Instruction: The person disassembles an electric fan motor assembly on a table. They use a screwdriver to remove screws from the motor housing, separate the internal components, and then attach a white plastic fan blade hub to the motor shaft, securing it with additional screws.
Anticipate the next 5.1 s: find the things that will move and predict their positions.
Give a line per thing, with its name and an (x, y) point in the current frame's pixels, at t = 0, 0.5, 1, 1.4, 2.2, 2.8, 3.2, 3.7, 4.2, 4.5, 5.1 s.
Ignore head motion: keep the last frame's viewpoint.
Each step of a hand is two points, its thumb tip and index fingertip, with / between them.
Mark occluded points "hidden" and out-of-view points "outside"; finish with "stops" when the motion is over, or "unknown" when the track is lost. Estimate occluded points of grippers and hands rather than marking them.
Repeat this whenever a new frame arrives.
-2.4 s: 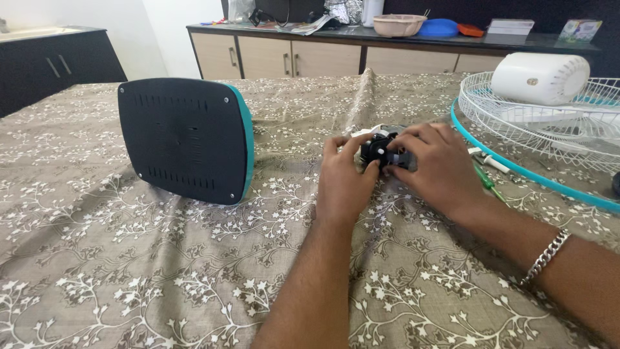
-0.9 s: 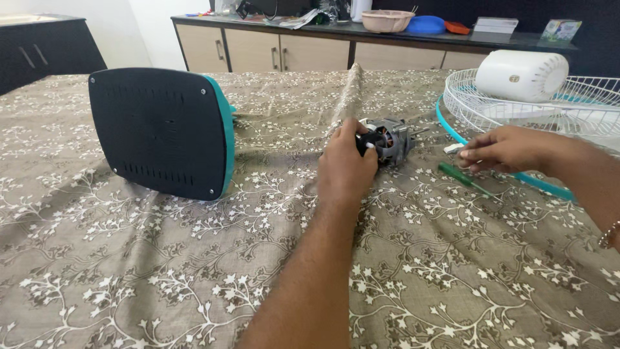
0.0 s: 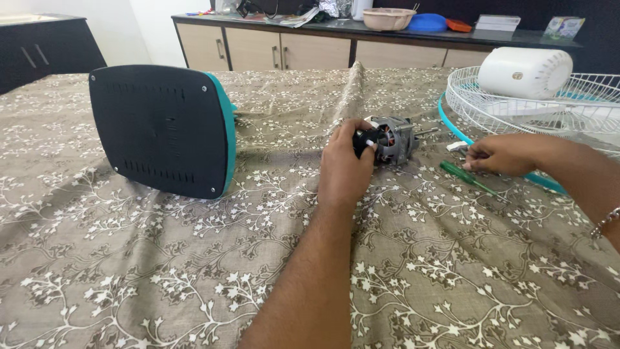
grey fan motor with black gearbox: (386, 140) (385, 140) (377, 142) (375, 143) (374, 142) (373, 144) (372, 141) (383, 140) stops
green-handled screwdriver: (468, 178) (468, 178) (468, 178) (468, 178) hidden hidden hidden (466, 178) (432, 117) (401, 152) (420, 147)
small metal screw: hidden (409, 127) (381, 133) (379, 136) (378, 135) (377, 134) (377, 135) hidden hidden hidden hidden
right hand: (469, 169)/(471, 169) (417, 132)/(420, 131) (393, 137)/(384, 130) (389, 138)/(382, 135) (389, 137)/(382, 132) (389, 139)/(381, 132) (383, 142)/(386, 133) (445, 169)/(458, 159) (442, 113)/(441, 119) (403, 159)/(401, 150) (412, 152)/(414, 141)

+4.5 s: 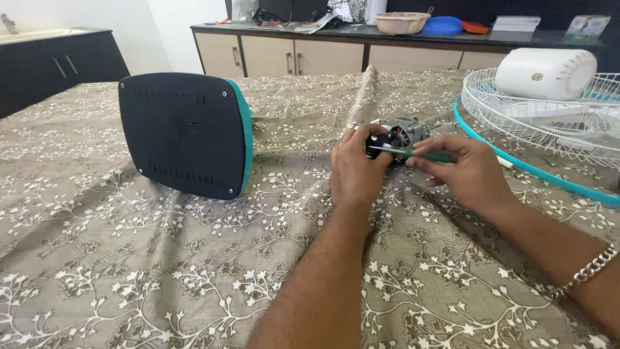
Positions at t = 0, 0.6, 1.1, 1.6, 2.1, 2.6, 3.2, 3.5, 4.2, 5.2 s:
green-handled screwdriver: (415, 153) (433, 149) (432, 150) (431, 149) (427, 156) (432, 148) (432, 145) (429, 147) (422, 150) (422, 157)
right hand: (416, 161)/(414, 152) (426, 154)/(427, 143) (422, 156)/(423, 145) (423, 152)/(427, 144) (417, 159)/(419, 150) (424, 154)/(433, 145) (425, 154)/(429, 140) (419, 157)/(436, 146) (425, 154)/(432, 158) (417, 162)/(428, 165)

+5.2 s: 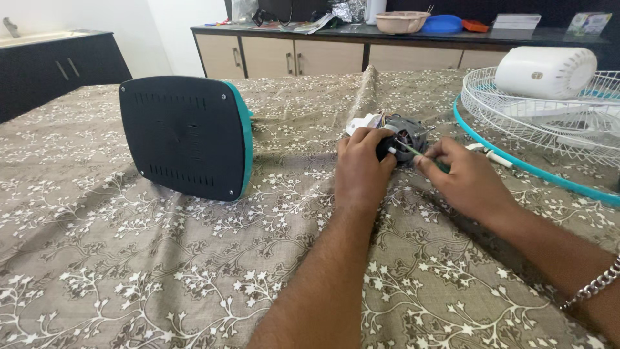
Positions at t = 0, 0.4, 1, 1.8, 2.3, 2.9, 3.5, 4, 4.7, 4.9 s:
right hand: (420, 162)/(431, 165) (427, 150)/(426, 162) (424, 162)/(424, 163) (422, 159)/(426, 156) (421, 162)/(422, 163) (420, 159)/(421, 166) (422, 158)/(428, 155) (422, 161)/(425, 153) (425, 156)/(423, 159) (425, 155)/(419, 163)

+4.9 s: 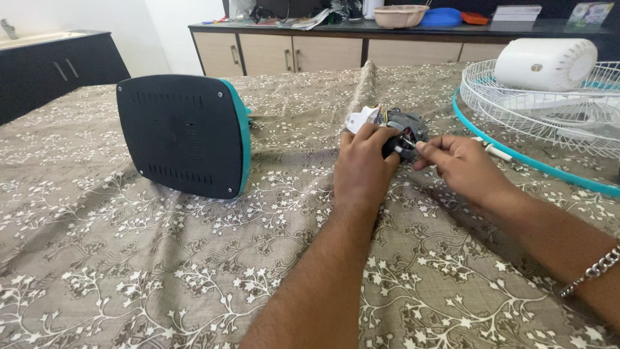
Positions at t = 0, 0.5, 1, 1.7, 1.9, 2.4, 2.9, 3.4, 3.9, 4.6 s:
green-handled screwdriver: (418, 147) (437, 162) (492, 139) (491, 148) (480, 150) (452, 158) (446, 163) (437, 154) (428, 147) (422, 155)
left hand: (394, 158)/(395, 134) (394, 158)/(395, 134) (377, 153)/(377, 123) (375, 133)/(366, 123) (376, 133)/(369, 126) (374, 133)/(369, 126) (375, 131)/(367, 125) (378, 141)/(374, 126) (391, 170)/(388, 123) (396, 173)/(395, 128)
right hand: (422, 149)/(417, 158) (424, 142)/(425, 156) (473, 150)/(487, 143) (476, 159)/(490, 152) (463, 159)/(472, 148) (440, 172)/(441, 149) (436, 174)/(434, 160) (422, 165)/(428, 167) (414, 159)/(409, 156) (408, 167)/(403, 164)

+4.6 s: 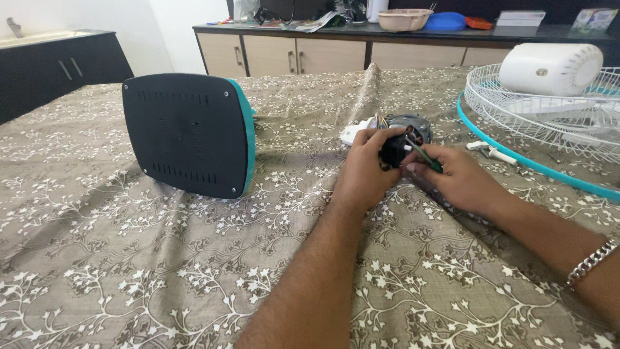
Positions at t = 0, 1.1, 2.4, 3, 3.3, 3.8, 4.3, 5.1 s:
green-handled screwdriver: (426, 158) (426, 159) (422, 159) (419, 164) (424, 165) (423, 167) stops
left hand: (400, 176)/(400, 130) (402, 176)/(404, 127) (389, 168)/(368, 132) (389, 171)/(388, 128) stops
right hand: (413, 170)/(408, 167) (408, 171)/(414, 168) (416, 165)/(416, 154) (412, 168)/(419, 161) (413, 172)/(420, 163) (417, 176)/(422, 163) (415, 177)/(421, 165) (411, 172)/(414, 164)

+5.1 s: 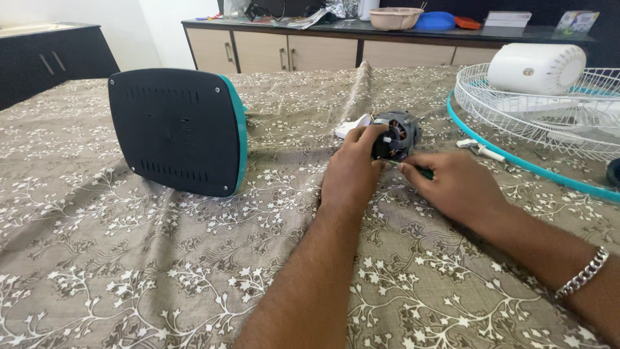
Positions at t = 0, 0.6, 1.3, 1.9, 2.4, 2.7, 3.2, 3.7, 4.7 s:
green-handled screwdriver: (417, 170) (414, 170) (411, 168) (411, 170) (405, 165) (414, 169) (411, 165) (407, 161) (415, 166)

